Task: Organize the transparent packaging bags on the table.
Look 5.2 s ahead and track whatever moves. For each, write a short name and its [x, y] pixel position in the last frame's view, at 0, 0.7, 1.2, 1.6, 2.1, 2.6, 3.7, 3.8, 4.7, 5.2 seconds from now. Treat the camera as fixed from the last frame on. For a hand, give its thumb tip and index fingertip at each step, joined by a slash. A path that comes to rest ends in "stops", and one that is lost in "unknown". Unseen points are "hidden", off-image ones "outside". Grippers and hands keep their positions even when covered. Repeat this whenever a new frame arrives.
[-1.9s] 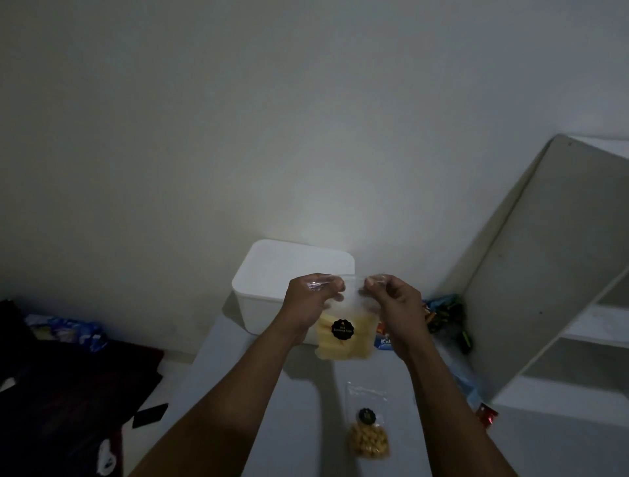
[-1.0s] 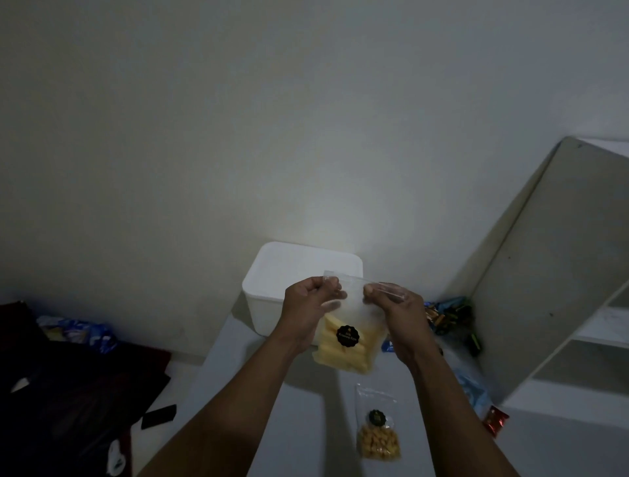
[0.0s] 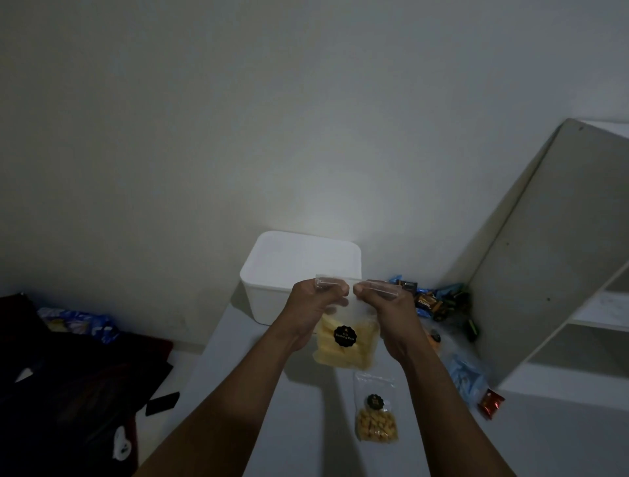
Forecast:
left hand: [345, 287]/[347, 286] [343, 283]/[348, 285] [345, 284]/[348, 284] [341, 282]/[343, 283] [331, 276]/[333, 278] [330, 277]/[329, 280] [345, 281]/[344, 285] [344, 278]/[343, 280] [309, 274]/[328, 283] [325, 283]/[322, 296]
right hand: [355, 287]/[353, 282] [353, 286]/[349, 282] [353, 284]/[347, 279] [354, 279]/[349, 277] [363, 275]/[359, 275] [379, 275]/[370, 280] [362, 279]/[360, 284] [367, 277]/[364, 281] [369, 287]/[363, 289] [369, 299]/[360, 297]

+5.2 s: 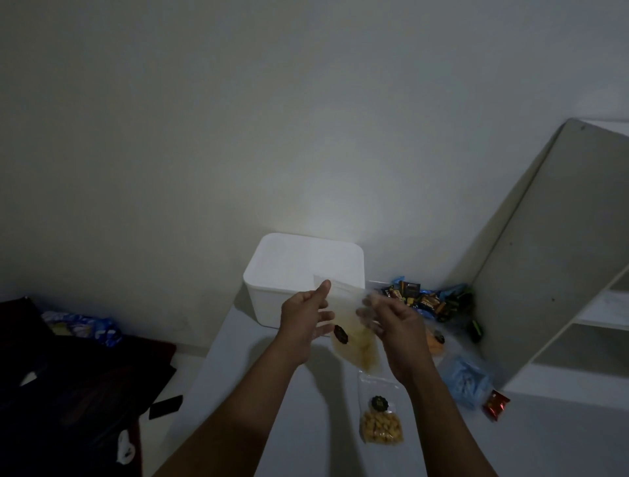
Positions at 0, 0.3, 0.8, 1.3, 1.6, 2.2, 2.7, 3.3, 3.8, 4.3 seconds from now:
clear bag of yellow snack sticks: [351, 329] [339, 338] [345, 333] [347, 332] [346, 331] [334, 335] [335, 338] [353, 355] [329, 392] [323, 391]
left hand: [329, 284]/[326, 298] [340, 297]/[337, 298] [348, 318]/[347, 308] [345, 311]/[346, 305] [348, 313]/[349, 307] [342, 329]/[338, 306] [333, 327]/[330, 304] [335, 352]/[328, 343] [323, 387]/[315, 388] [323, 418]/[307, 394]
right hand: [373, 300]/[365, 298] [360, 324]/[355, 319] [358, 315]/[351, 322] [357, 317]/[350, 324] [357, 306]/[350, 316] [344, 324]/[336, 309] [346, 341]/[340, 322] [390, 331]/[381, 326] [340, 414]/[356, 395] [337, 417]/[343, 399]

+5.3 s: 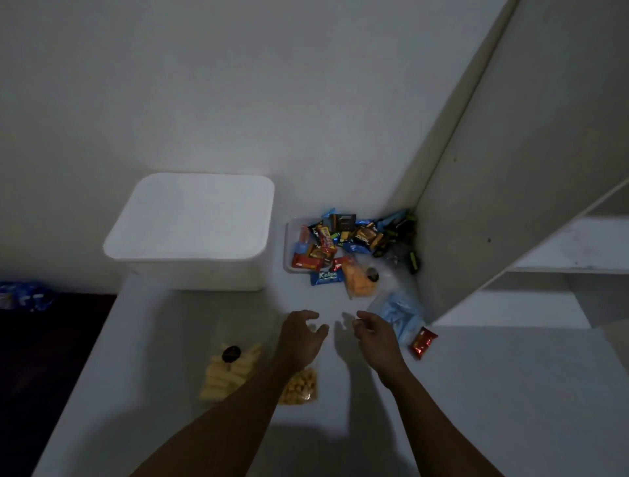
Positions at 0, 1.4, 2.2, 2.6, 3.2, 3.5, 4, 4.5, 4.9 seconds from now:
clear bag of dark snacks: hidden [376, 253] [294, 275] [255, 294] [234, 300] [228, 306] [240, 308] [230, 317] [219, 321]
left hand: [327, 324]/[318, 313] [364, 234]/[369, 240] [288, 235]/[288, 234] [251, 250]/[248, 245] [226, 249]/[228, 248] [224, 252]/[227, 247] [233, 246]/[236, 249] [220, 248]/[219, 259] [207, 243]/[209, 255]
right hand: [357, 322]/[356, 314] [389, 252]/[382, 248] [324, 225]/[316, 240] [289, 237]/[277, 248] [280, 242]/[266, 251] [260, 245]/[255, 258] [258, 249]/[249, 255] [240, 263]/[244, 261] [207, 281]/[240, 257]

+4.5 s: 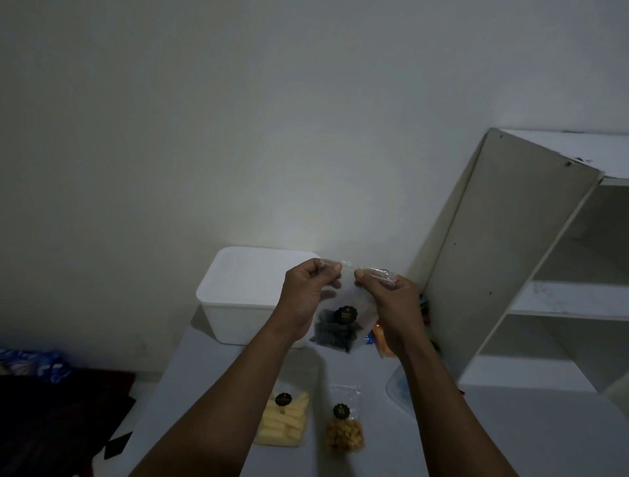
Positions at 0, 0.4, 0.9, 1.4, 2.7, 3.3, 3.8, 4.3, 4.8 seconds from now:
clear bag of dark snacks: [343, 309] [338, 309] [340, 310] [339, 316] [340, 338] [317, 354] [321, 349] [325, 347] [319, 333]
left hand: [338, 267]/[340, 272] [332, 263]/[334, 269] [338, 268]/[341, 272] [338, 276]/[343, 277] [309, 288]/[305, 296] [318, 328]/[320, 327] [328, 337]/[327, 331] [326, 333]/[326, 325] [318, 321]/[318, 313]
right hand: [356, 271]/[354, 274] [349, 272]/[348, 274] [349, 273]/[348, 273] [346, 276]/[342, 276] [363, 298]/[356, 301] [331, 332]/[327, 333] [333, 323]/[327, 329] [335, 335]/[330, 319] [329, 332]/[330, 314]

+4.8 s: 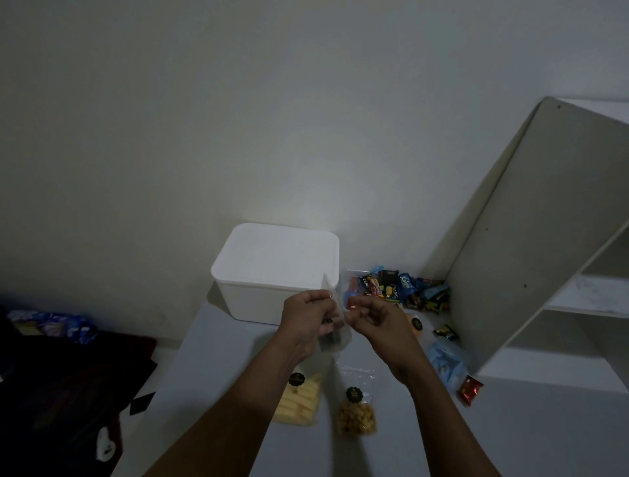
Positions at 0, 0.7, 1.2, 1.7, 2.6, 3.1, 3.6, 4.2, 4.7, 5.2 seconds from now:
clear bag of dark snacks: [335, 321] [387, 360] [408, 407] [416, 403] [407, 413] stops
clear bag of orange snacks: [414, 325] [414, 325] [414, 325] [414, 325] [414, 325] [414, 325] [417, 314] [421, 283] [427, 288] [429, 295]
left hand: [335, 307]/[334, 300] [380, 360]/[373, 357] [412, 426]/[395, 398] [425, 420]/[417, 411] [416, 402]/[392, 374] [418, 308]/[411, 298] [415, 314]/[412, 305] [413, 279]/[410, 279] [430, 263]/[427, 267] [432, 267]/[432, 269]
right hand: [346, 320]/[347, 302] [421, 328]/[410, 331] [431, 406]/[431, 387] [430, 400]/[433, 363] [423, 373]/[425, 365] [433, 306]/[426, 306] [420, 309]/[421, 315] [431, 273]/[437, 272] [440, 263]/[436, 265] [450, 260]/[447, 267]

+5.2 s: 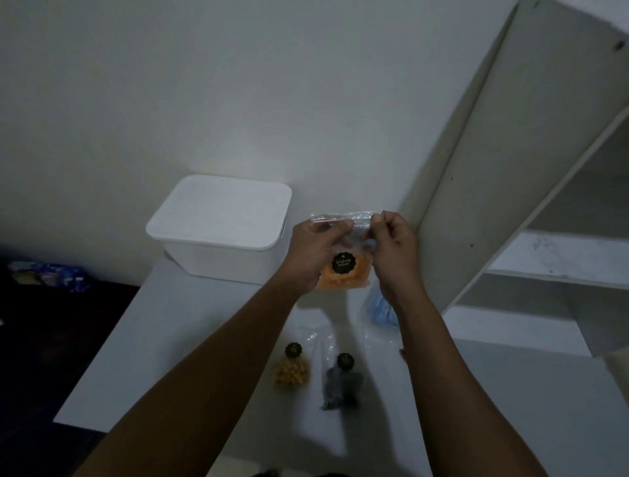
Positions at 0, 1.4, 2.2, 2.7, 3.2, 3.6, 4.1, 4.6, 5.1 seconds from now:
clear bag of orange snacks: [344, 257] [263, 281] [244, 271] [239, 278] [241, 280] [243, 279] [237, 278] [237, 272] [249, 261]
left hand: [350, 225]/[351, 228] [255, 228]/[256, 231] [216, 209]/[227, 227] [224, 218]/[233, 230] [229, 225]/[240, 230] [233, 229]/[242, 231] [231, 230]/[238, 231] [227, 224]/[230, 224] [211, 213]/[218, 221]
right hand: [374, 216]/[367, 225] [273, 229]/[273, 226] [255, 225]/[254, 223] [240, 230]/[242, 224] [238, 233]/[232, 229] [244, 230]/[237, 226] [243, 224]/[239, 225] [258, 222]/[247, 217] [280, 218]/[265, 214]

